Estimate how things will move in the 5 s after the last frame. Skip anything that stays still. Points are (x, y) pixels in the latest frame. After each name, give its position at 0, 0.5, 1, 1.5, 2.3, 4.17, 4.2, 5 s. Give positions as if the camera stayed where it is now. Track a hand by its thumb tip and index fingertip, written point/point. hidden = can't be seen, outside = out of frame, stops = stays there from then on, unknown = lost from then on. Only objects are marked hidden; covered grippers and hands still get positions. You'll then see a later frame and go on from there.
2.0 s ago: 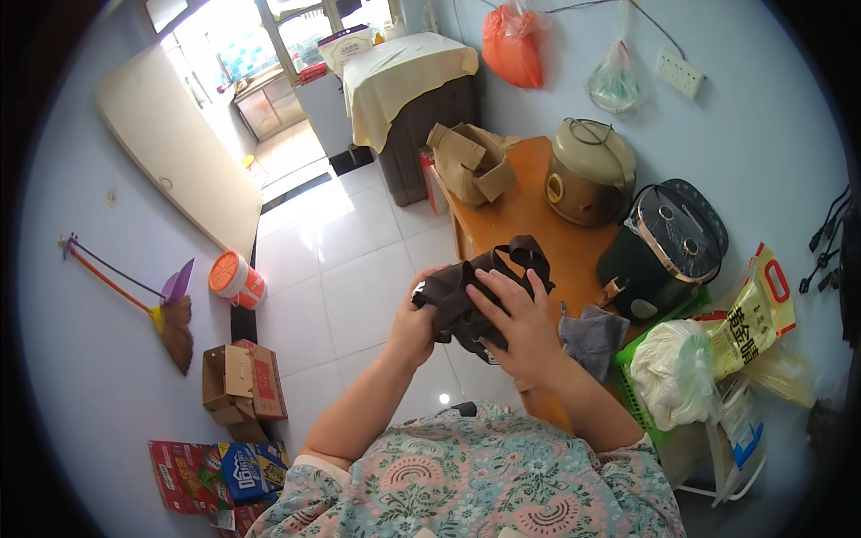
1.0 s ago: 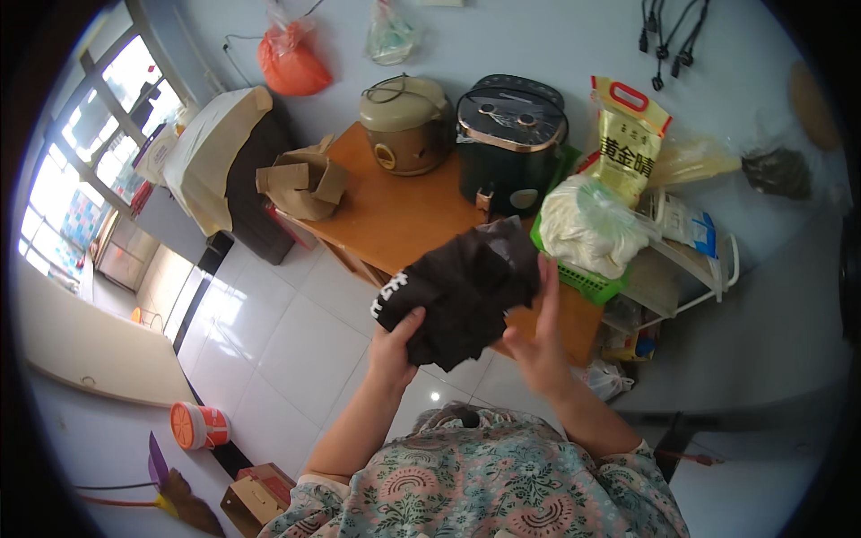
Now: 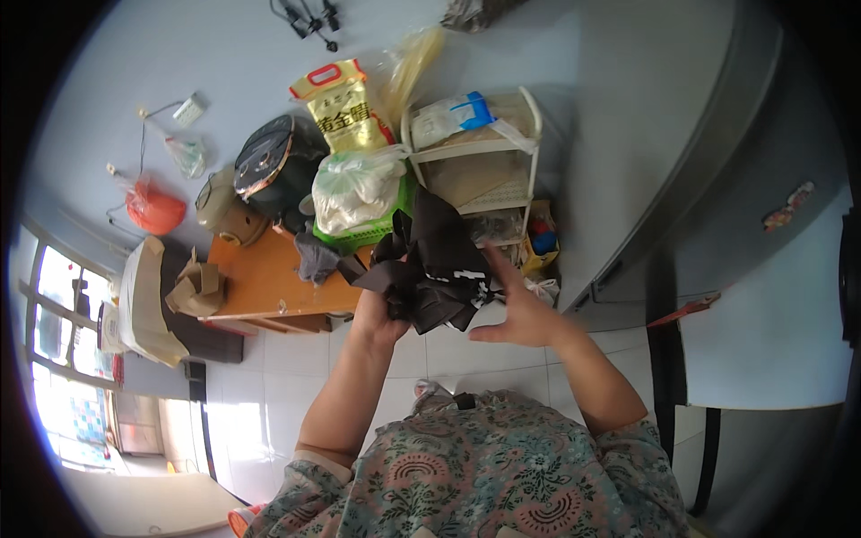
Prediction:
dark brown fabric bag with white lettering: (430, 269) (431, 221) (509, 293) (613, 443) (755, 505) hidden hidden hidden
left hand: (397, 257)/(410, 246) (383, 211)/(411, 203) (502, 282)/(519, 261) (613, 415)/(638, 411) (750, 489)/(783, 468) unknown
right hand: (475, 325)/(486, 246) (537, 326)/(525, 321) (569, 282)/(572, 320) (710, 468)/(683, 493) (751, 525)/(741, 520) unknown

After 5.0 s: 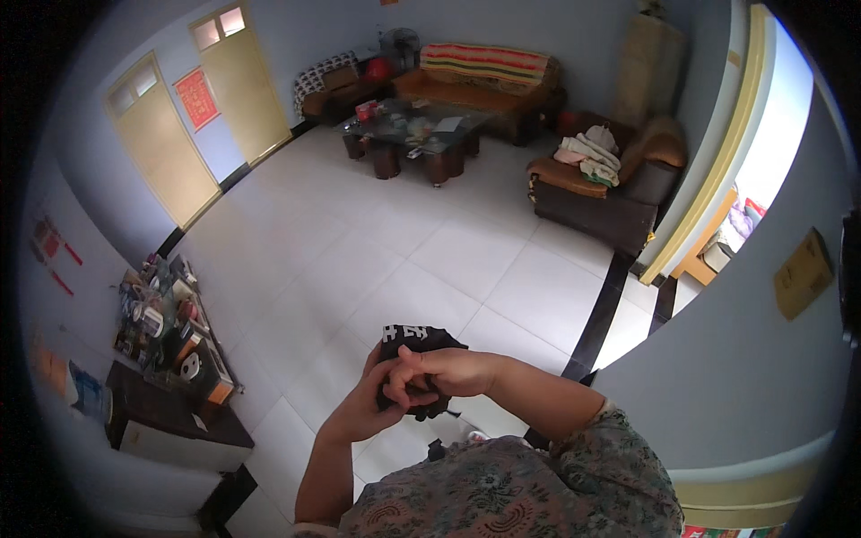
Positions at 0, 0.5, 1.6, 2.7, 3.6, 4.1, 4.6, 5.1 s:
dark brown fabric bag with white lettering: (420, 358) (404, 221) (420, 176) (463, 212) (596, 163) (628, 163) (698, 187) (727, 238)
left hand: (406, 410)/(408, 373) (390, 239)/(397, 234) (391, 177)/(400, 181) (479, 188)/(496, 198) (610, 157)/(614, 163) (638, 168)/(643, 179) (711, 198)/(711, 207) (737, 242)/(735, 249)
right hand: (401, 352)/(410, 414) (371, 208)/(366, 254) (456, 184)/(457, 200) (493, 202)/(487, 211) (612, 163)/(612, 164) (645, 165)/(654, 171) (711, 182)/(714, 192) (741, 239)/(747, 244)

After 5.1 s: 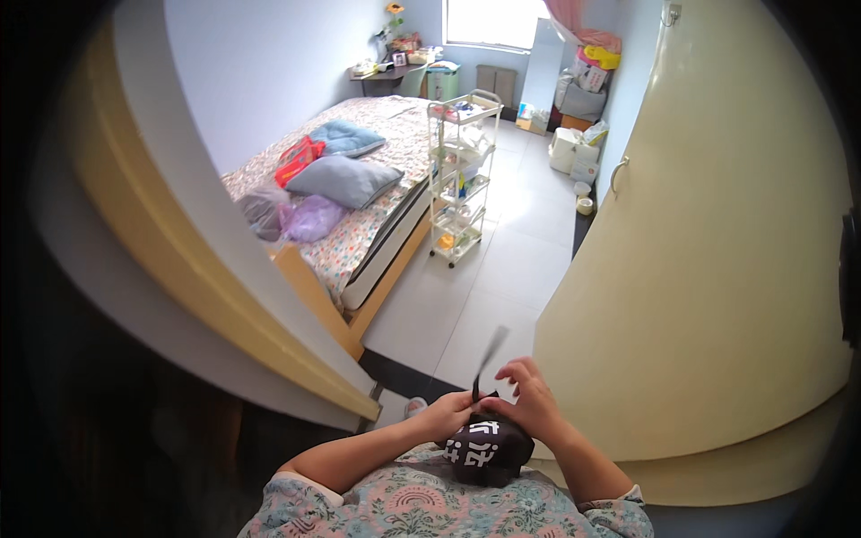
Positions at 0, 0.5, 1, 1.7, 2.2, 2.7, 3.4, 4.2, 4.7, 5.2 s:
dark brown fabric bag with white lettering: (487, 448) (435, 332) (434, 294) (454, 279) (467, 274) (464, 249) (467, 241) (471, 261) (458, 276) (435, 266)
left hand: (482, 405)/(490, 408) (444, 294)/(446, 313) (416, 259)/(427, 264) (440, 255)/(444, 259) (458, 245)/(463, 236) (441, 248)/(436, 242) (458, 209)/(457, 218) (456, 224)/(466, 234) (447, 248)/(452, 246) (409, 236)/(419, 239)
right hand: (486, 403)/(492, 380) (453, 294)/(454, 286) (433, 264)/(431, 260) (448, 260)/(437, 250) (470, 247)/(461, 251) (497, 254)/(497, 253) (474, 237)/(474, 231) (499, 227)/(500, 229) (450, 245)/(453, 239) (432, 239)/(427, 241)

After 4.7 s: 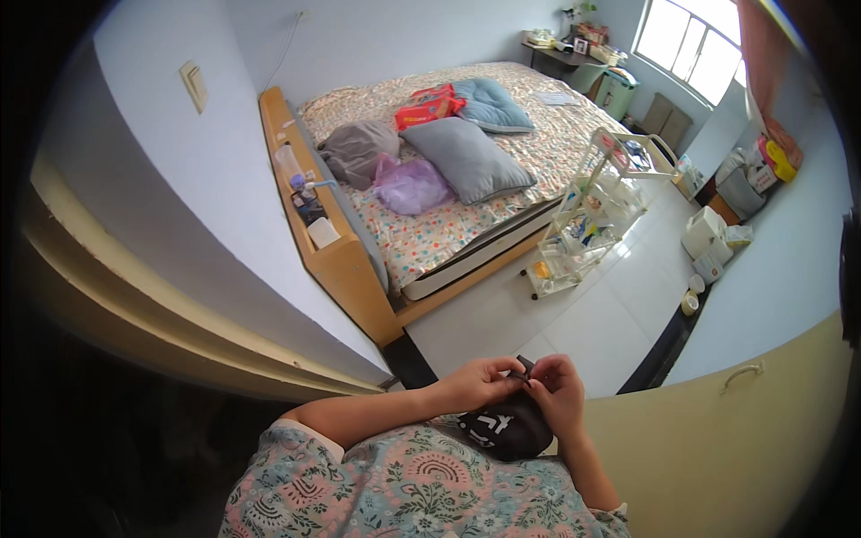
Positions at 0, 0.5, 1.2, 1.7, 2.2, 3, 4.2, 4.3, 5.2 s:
dark brown fabric bag with white lettering: (506, 425) (489, 400) (616, 325) (703, 300) (715, 228) (731, 212) (715, 174) (714, 173) (708, 129)
left hand: (518, 383)/(525, 381) (480, 351)/(492, 355) (624, 300)/(631, 296) (703, 304)/(714, 294) (716, 232)/(720, 230) (725, 209)/(726, 213) (714, 168)/(716, 168) (712, 166)/(714, 166) (708, 126)/(709, 125)
right hand: (522, 382)/(531, 375) (509, 355)/(503, 354) (633, 336)/(635, 332) (710, 297)/(715, 287) (720, 226)/(724, 218) (735, 219)/(736, 213) (716, 173)/(713, 172) (715, 170)/(712, 170) (710, 129)/(709, 128)

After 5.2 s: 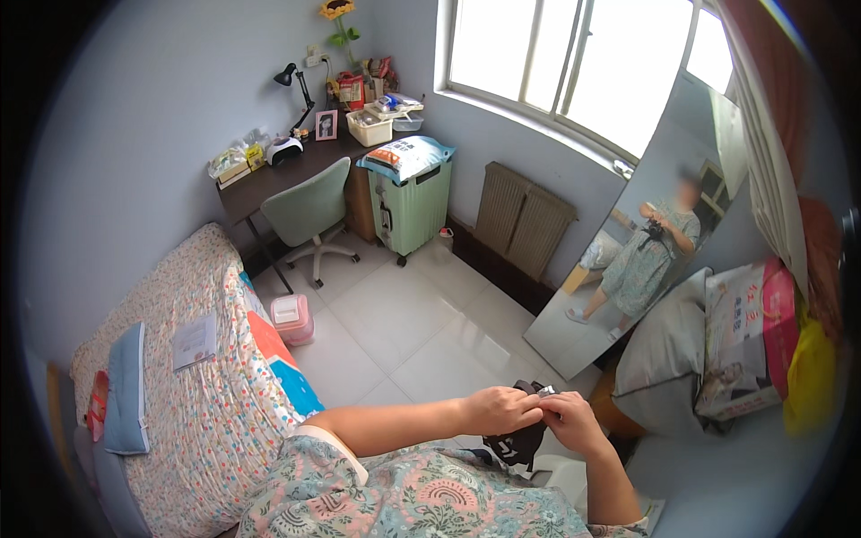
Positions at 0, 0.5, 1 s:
dark brown fabric bag with white lettering: (515, 433) (561, 293) (586, 227)
left hand: (526, 418)/(528, 413) (566, 283)/(566, 277) (598, 194)/(597, 201)
right hand: (543, 413)/(539, 407) (580, 282)/(580, 278) (637, 228)/(637, 218)

